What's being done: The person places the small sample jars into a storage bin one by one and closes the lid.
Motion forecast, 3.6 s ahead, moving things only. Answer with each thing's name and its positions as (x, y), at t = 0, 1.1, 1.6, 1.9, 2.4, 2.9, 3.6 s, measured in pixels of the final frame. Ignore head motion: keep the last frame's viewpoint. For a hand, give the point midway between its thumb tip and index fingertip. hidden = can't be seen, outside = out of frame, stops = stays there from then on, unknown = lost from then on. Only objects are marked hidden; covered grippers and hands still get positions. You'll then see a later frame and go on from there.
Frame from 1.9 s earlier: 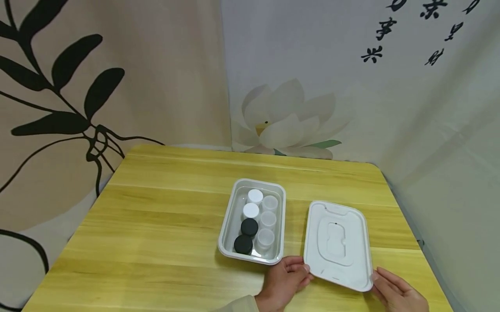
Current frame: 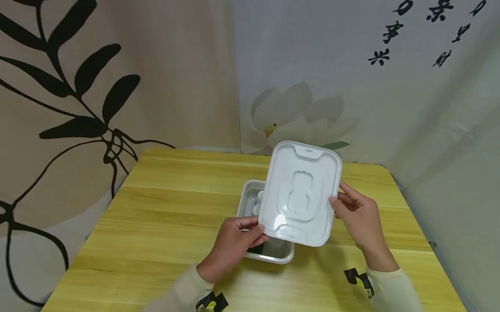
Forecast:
white plastic bin lid: (300, 192) (280, 184) (272, 198) (268, 205) (264, 216) stops
left hand: (261, 223) (236, 171) (240, 172) (238, 180) (236, 193) (236, 196) (236, 198)
right hand: (328, 188) (310, 179) (296, 193) (288, 203) (292, 209) (297, 209) (285, 215)

